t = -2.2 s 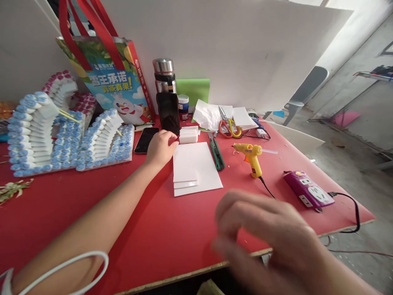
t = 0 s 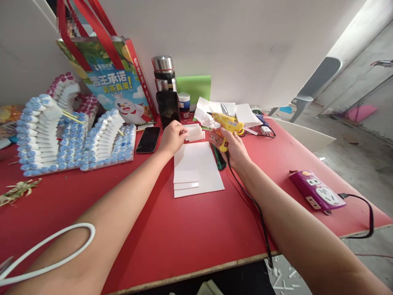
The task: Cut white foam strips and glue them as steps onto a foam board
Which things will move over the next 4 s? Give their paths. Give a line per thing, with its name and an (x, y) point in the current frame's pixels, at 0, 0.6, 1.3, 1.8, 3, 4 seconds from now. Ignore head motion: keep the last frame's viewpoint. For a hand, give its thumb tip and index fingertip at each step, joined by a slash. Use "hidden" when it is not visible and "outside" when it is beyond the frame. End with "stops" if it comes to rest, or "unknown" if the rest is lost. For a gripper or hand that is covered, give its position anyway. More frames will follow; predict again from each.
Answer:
yellow hot glue gun: (228, 126) (231, 127) (211, 144) (207, 146) (206, 147) (205, 149)
small white foam strip: (193, 134) (190, 128) (193, 158) (191, 164) (187, 162) (183, 162)
left hand: (187, 135)/(188, 135) (184, 130)/(182, 131) (190, 175)/(187, 160) (195, 182)/(191, 148) (192, 181)/(182, 148) (194, 181)/(183, 148)
right hand: (222, 129)/(222, 130) (222, 129)/(222, 130) (200, 148)/(204, 151) (195, 153)/(197, 156) (192, 159)/(197, 153) (191, 160)/(195, 158)

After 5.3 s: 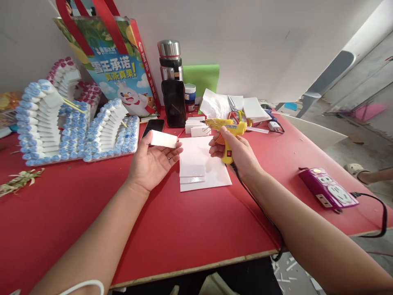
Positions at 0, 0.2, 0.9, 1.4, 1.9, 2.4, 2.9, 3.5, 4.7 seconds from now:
yellow hot glue gun: (228, 131) (226, 132) (216, 139) (212, 144) (213, 143) (215, 139) (217, 137) (222, 138) (223, 138)
small white foam strip: (163, 139) (163, 139) (172, 142) (169, 139) (168, 140) (171, 140) (180, 145) (192, 148) (167, 138)
left hand: (152, 130)/(175, 139) (149, 131)/(174, 136) (160, 135)/(181, 142) (160, 133)/(176, 137) (157, 133)/(171, 136) (159, 133)/(169, 140) (184, 154)/(178, 134) (203, 170)/(184, 133) (160, 137)/(175, 133)
right hand: (223, 128)/(216, 139) (220, 129)/(215, 142) (211, 139)/(208, 161) (205, 147)/(206, 168) (206, 145)/(205, 166) (213, 138)/(207, 160) (213, 136)/(208, 155) (201, 152)/(211, 151) (213, 143)/(213, 157)

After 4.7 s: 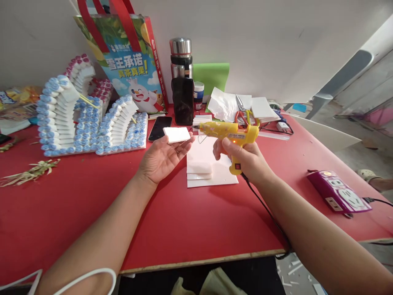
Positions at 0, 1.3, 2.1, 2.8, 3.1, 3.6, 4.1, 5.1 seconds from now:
yellow hot glue gun: (233, 135) (221, 147) (222, 146) (225, 142) (225, 141) (227, 138) (223, 145) (222, 145)
left hand: (171, 133)/(184, 129) (178, 139)/(181, 138) (174, 137)/(179, 138) (169, 135)/(181, 126) (169, 136)/(181, 126) (168, 135)/(179, 126) (177, 139)/(182, 139) (176, 140)/(182, 137)
right hand: (223, 140)/(221, 154) (208, 155)/(212, 166) (208, 151)/(213, 165) (212, 147)/(221, 165) (212, 145)/(221, 164) (215, 141)/(223, 161) (211, 151)/(215, 166) (210, 152)/(212, 163)

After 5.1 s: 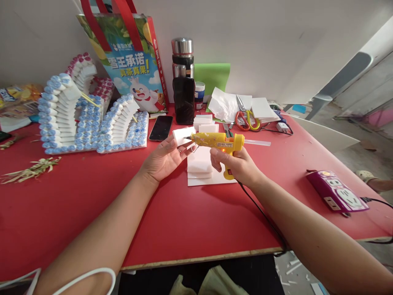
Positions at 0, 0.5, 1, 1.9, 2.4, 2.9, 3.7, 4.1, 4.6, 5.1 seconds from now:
yellow hot glue gun: (223, 144) (226, 141) (227, 139) (243, 128) (259, 135) (272, 141) stops
small white foam strip: (184, 135) (182, 134) (181, 134) (178, 132) (180, 134) (181, 135) (185, 143) (199, 150) (201, 161) (200, 162)
left hand: (178, 138)/(183, 136) (173, 137)/(180, 135) (173, 136)/(183, 127) (169, 134)/(179, 126) (170, 135)/(181, 128) (175, 138)/(180, 126) (194, 147)/(177, 129) (180, 137)/(180, 137) (185, 153)/(178, 167) (189, 157)/(177, 167)
right hand: (211, 150)/(213, 162) (213, 145)/(224, 162) (214, 143)/(225, 161) (230, 133)/(232, 144) unknown

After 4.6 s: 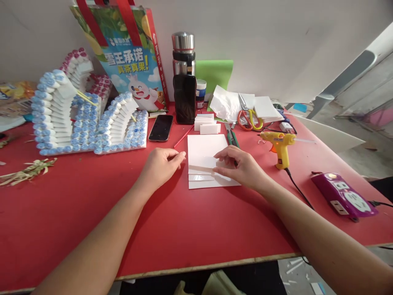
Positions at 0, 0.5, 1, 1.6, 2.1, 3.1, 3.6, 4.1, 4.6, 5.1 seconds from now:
left hand: (186, 155)/(178, 169) (190, 159)/(177, 169) (191, 161)/(180, 171) (192, 163)/(184, 171) (192, 161)/(181, 171) (192, 165)/(185, 172) (190, 161)/(181, 171) (195, 166)/(184, 171) (192, 164)/(185, 171) (190, 159)/(179, 171)

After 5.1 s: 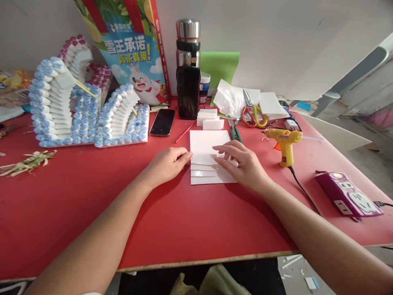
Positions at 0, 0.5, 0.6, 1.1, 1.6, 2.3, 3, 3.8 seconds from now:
left hand: (193, 154)/(181, 166) (198, 160)/(186, 167) (199, 160)/(186, 167) (197, 158)/(186, 167) (200, 155)/(184, 166) (200, 159)/(186, 168) (190, 147)/(183, 162) (191, 150)/(188, 161)
right hand: (219, 159)/(213, 150) (210, 174)/(202, 166) (210, 174)/(201, 166) (210, 176)/(202, 162) (212, 176)/(206, 163) (214, 174)/(208, 168) (212, 177)/(205, 166) (214, 173)/(210, 148)

